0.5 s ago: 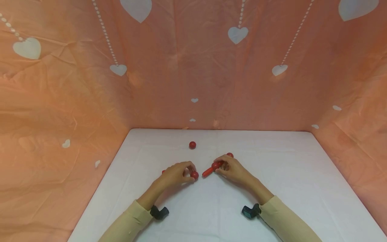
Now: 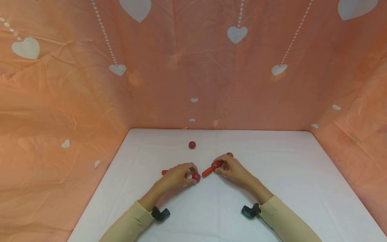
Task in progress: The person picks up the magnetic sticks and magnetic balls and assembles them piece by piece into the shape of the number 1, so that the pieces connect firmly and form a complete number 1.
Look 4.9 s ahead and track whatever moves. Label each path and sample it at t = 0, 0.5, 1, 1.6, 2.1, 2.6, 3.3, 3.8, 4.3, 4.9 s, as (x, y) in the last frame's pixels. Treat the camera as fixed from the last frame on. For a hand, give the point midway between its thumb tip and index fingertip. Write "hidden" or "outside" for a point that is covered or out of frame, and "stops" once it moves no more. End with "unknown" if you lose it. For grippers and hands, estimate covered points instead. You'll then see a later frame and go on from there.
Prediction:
left hand: (194, 179) (198, 179) (198, 179) (200, 178) (200, 177) (200, 177) (186, 171) (177, 170) (172, 171) (166, 173)

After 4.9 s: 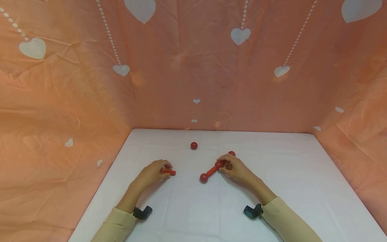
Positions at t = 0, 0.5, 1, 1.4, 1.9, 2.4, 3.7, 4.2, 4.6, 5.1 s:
red magnetic stick: (169, 173) (169, 173) (172, 173) (175, 174) (179, 176) (184, 178) (195, 185) stops
left hand: (168, 173) (168, 174) (170, 175) (173, 177) (178, 179) (183, 182) (193, 188) (195, 188) (195, 187) (194, 182)

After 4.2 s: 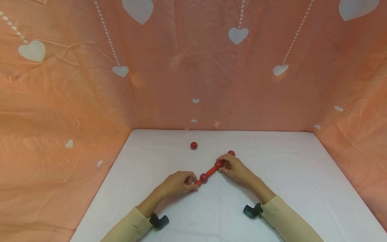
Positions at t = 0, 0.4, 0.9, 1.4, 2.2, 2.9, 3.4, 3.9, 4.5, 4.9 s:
left hand: (195, 187) (196, 187) (194, 181) (190, 170) (189, 152) (190, 145) stops

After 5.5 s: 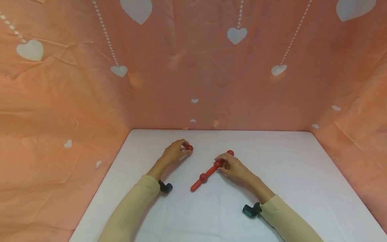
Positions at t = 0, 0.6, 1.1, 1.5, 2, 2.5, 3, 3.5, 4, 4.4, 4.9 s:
red magnetic ball: (189, 149) (186, 153) (183, 159) (184, 166) (183, 175) (183, 182) (184, 187) (185, 190) (186, 192) stops
left hand: (188, 149) (185, 154) (182, 161) (182, 168) (181, 177) (182, 184) (182, 189) (183, 192) stops
right hand: (214, 166) (211, 166) (207, 170) (204, 174) (199, 178) (197, 181) (195, 183) (195, 183) (195, 183) (195, 183) (198, 179)

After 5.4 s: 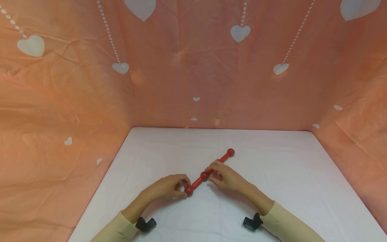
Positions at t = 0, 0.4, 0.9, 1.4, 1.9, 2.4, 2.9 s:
red magnetic ball: (204, 176) (206, 176) (209, 176) (210, 174) (212, 173) stops
red magnetic ball: (189, 192) (190, 192) (195, 192) (199, 191) (204, 193) (210, 194) (212, 194)
red magnetic stick: (197, 184) (198, 184) (201, 184) (205, 183) (208, 183) (211, 183) (213, 182)
left hand: (186, 192) (188, 194) (192, 194) (196, 193) (201, 194) (206, 195) (209, 195)

